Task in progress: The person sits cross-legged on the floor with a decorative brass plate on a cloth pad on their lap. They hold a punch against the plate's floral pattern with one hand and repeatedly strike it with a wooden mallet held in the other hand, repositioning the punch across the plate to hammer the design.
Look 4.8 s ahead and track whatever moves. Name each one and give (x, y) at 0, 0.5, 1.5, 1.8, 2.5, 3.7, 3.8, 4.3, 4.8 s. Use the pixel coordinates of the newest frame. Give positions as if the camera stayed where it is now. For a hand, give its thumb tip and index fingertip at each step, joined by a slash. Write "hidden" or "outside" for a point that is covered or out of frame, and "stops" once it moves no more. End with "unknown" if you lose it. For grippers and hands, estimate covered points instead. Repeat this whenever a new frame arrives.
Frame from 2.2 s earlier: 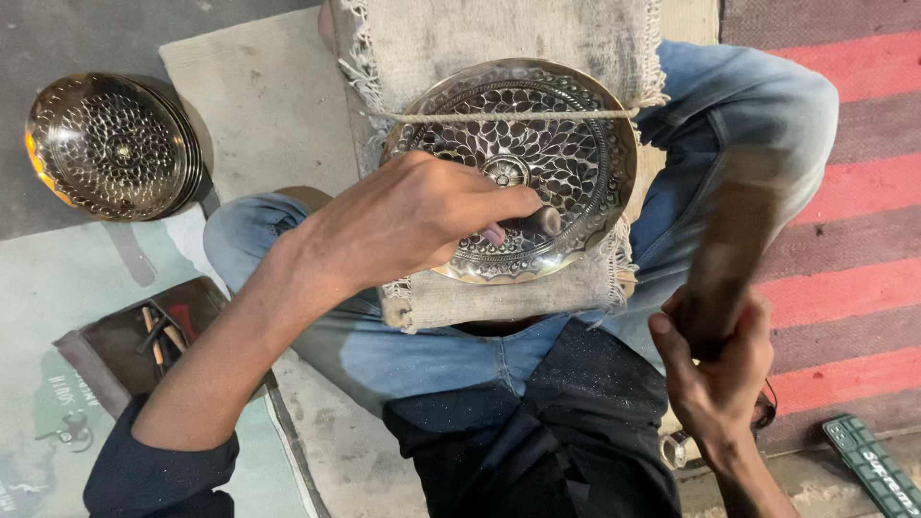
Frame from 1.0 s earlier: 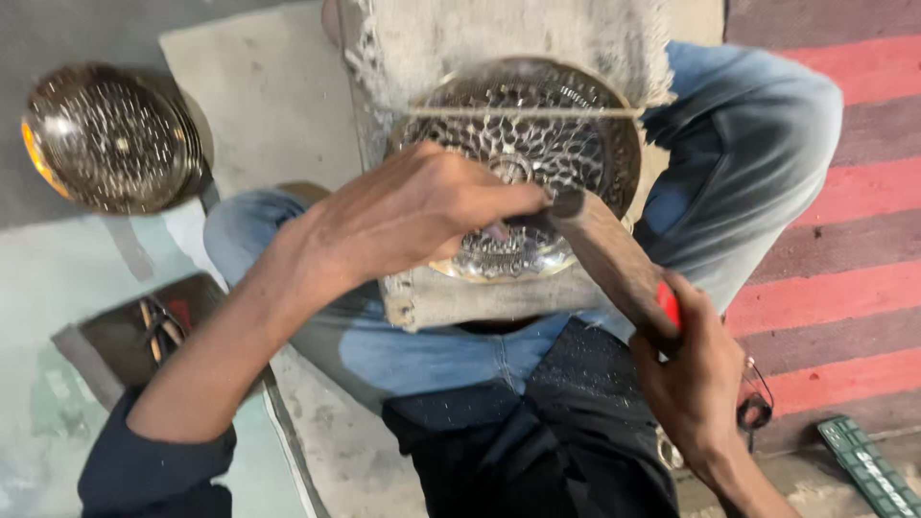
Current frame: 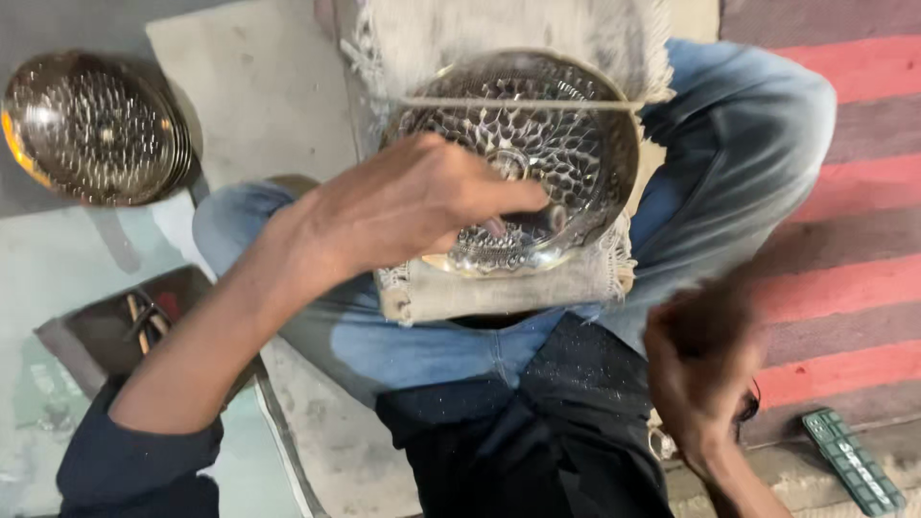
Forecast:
wooden mallet with red tape: (741, 288) (625, 256) (640, 258) (789, 293) (688, 310) (651, 280) (734, 322) (640, 284) (686, 280)
dark metal punch: (535, 219) (538, 221) (545, 215) (572, 208) (563, 232) (565, 229) (564, 231) stops
left hand: (458, 176)/(522, 200) (464, 192)/(532, 197) (483, 182)/(555, 192) (509, 193)/(584, 189) (498, 200)/(554, 212) (517, 202)/(545, 208) (522, 194)/(544, 207) (515, 183)/(542, 206) (508, 204)/(542, 210)
right hand: (654, 311)/(689, 288) (635, 322)/(663, 287) (659, 323)/(690, 285) (658, 334)/(722, 308) (629, 344)/(676, 339) (639, 341)/(676, 308) (660, 331)/(700, 314) (636, 337)/(669, 307) (646, 322)/(694, 312)

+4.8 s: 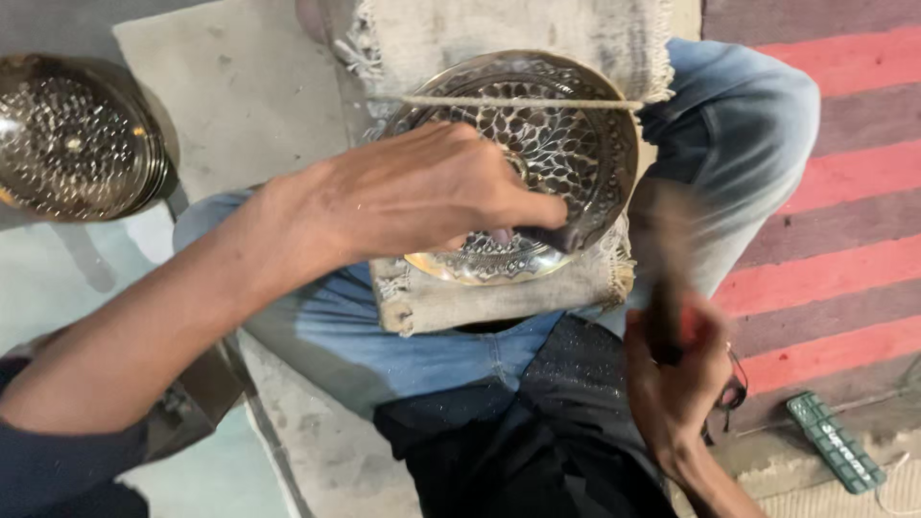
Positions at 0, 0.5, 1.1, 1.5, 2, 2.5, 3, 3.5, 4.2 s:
wooden mallet with red tape: (668, 273) (719, 287) (632, 266) (754, 289) (642, 276) (710, 311) (786, 318) (629, 271) (723, 273)
dark metal punch: (547, 235) (551, 229) (549, 226) (566, 230) (567, 229) (561, 229) (565, 228) (553, 230) (563, 229)
left hand: (494, 205)/(529, 211) (479, 201)/(556, 202) (484, 193)/(534, 206) (505, 198)/(567, 204) (514, 192)/(561, 205) (500, 189)/(561, 206) (492, 168)/(550, 199) (508, 172)/(538, 200) (498, 177)/(567, 208)
right hand: (631, 316)/(677, 304) (635, 324)/(691, 318) (627, 339)/(660, 304) (640, 326)/(704, 310) (626, 324)/(668, 297) (647, 310)/(688, 307) (645, 297)/(693, 277) (625, 321)/(653, 293) (636, 315)/(686, 292)

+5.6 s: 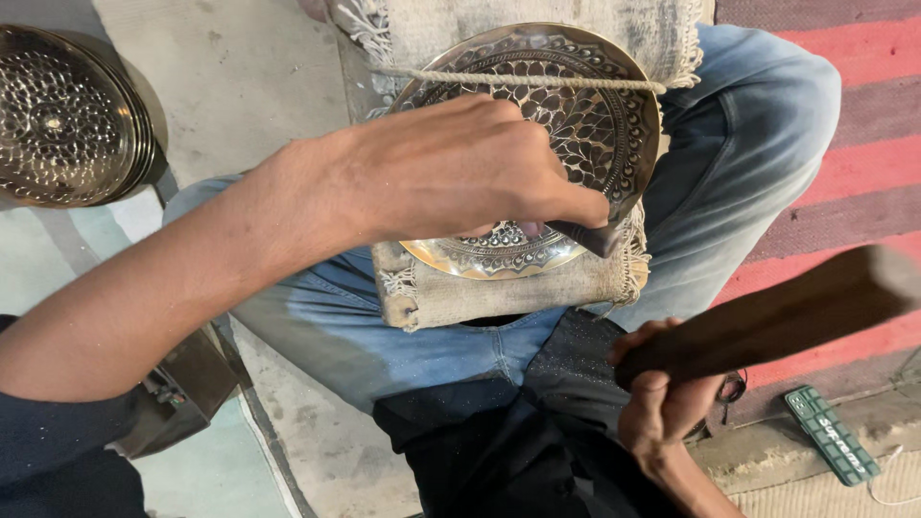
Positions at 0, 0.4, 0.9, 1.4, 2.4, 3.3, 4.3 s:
wooden mallet with red tape: (770, 321) (705, 316) (638, 278) (759, 345) (770, 333) (830, 204) (579, 133)
dark metal punch: (583, 236) (590, 241) (585, 238) (580, 241) (583, 237) (444, 175) (439, 209)
left hand: (531, 182)/(610, 209) (543, 177)/(602, 200) (541, 185)/(580, 206) (542, 188)/(595, 200) (531, 181)/(600, 212) (450, 203)/(454, 163) (426, 236)/(441, 181)
right hand: (656, 367)/(689, 318) (624, 368)/(671, 321) (589, 333)/(639, 296) (652, 380)/(688, 324) (637, 377)/(681, 333) (761, 212)/(807, 162) (727, 90)/(691, 35)

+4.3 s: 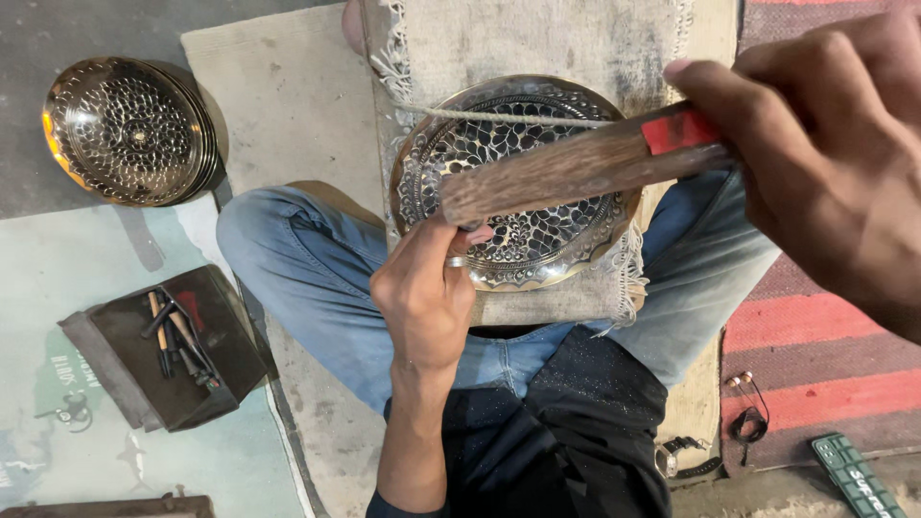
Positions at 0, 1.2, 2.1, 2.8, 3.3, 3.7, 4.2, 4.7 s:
wooden mallet with red tape: (597, 161) (597, 158) (612, 145) (862, 96) (715, 157) (686, 158) (641, 156) (702, 138)
dark metal punch: (463, 226) (459, 217) (471, 207) (517, 190) (520, 196) stops
left hand: (450, 250)/(466, 200) (450, 231)/(458, 199) (448, 235)/(469, 185) (504, 202)/(531, 177) (490, 204)/(514, 169) (487, 209)/(515, 168) (492, 202)/(519, 179) (481, 206)/(512, 173)
right hand: (745, 126)/(704, 76) (709, 157)/(678, 100) (728, 125)/(727, 80) (781, 198)/(850, 138) (786, 149)/(809, 82) (764, 158)/(749, 113) (749, 140)/(715, 103) (718, 151)/(710, 129)

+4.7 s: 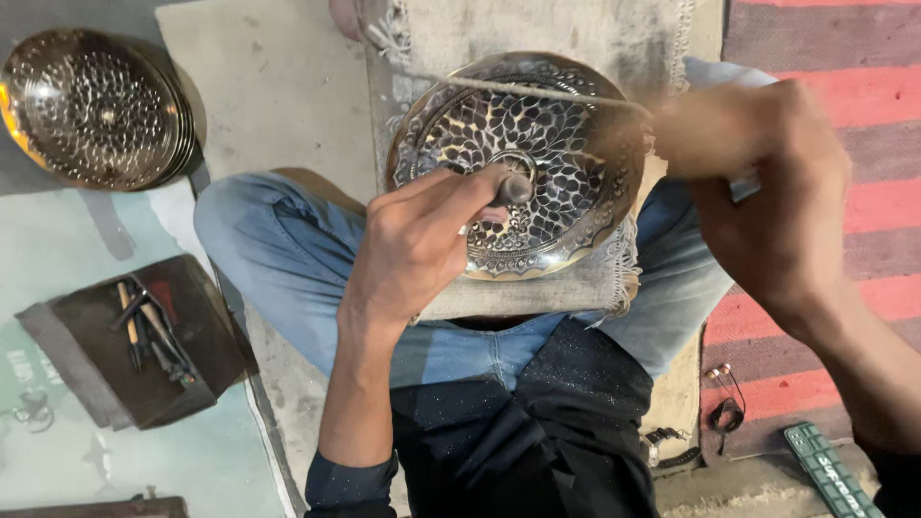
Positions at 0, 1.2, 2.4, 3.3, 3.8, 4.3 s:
wooden mallet with red tape: (688, 135) (845, 117) (712, 204) (822, 143) (742, 159) (654, 171)
dark metal punch: (512, 190) (517, 188) (557, 199) (557, 192) stops
left hand: (470, 199)/(503, 165) (474, 191)/(508, 165) (507, 190)/(552, 179) (501, 186)/(548, 168) (489, 184)/(545, 167) (500, 181)/(540, 176)
right hand: (703, 149)/(696, 126) (732, 146)/(804, 82) (726, 203)/(745, 202) (694, 171)/(725, 157) (712, 166)/(708, 164) (713, 171)/(722, 163)

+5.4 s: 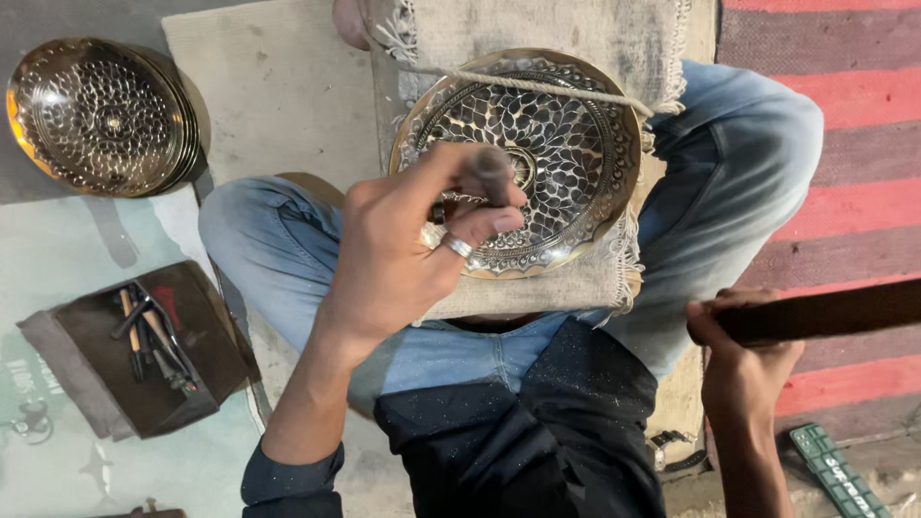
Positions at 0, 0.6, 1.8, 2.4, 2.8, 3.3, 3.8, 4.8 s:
wooden mallet with red tape: (813, 315) (859, 240) (636, 262) (793, 248) (756, 258) (664, 261) (645, 264) (786, 280)
dark metal punch: (492, 176) (489, 218) (556, 237) (561, 231) (557, 235) (553, 240) (555, 242) (588, 247)
left hand: (510, 216)/(506, 179) (503, 234)/(509, 187) (504, 221)/(570, 222) (501, 218)/(562, 216) (493, 220)/(560, 219) (486, 225)/(553, 228) (487, 223)/(557, 231) (523, 224)/(610, 223)
right hand: (692, 311)/(715, 309) (810, 256)/(859, 198) (663, 316)/(700, 271) (682, 294)/(739, 249) (663, 290)/(715, 253) (661, 297)/(695, 249) (660, 296)/(697, 266) (666, 335)/(715, 287)

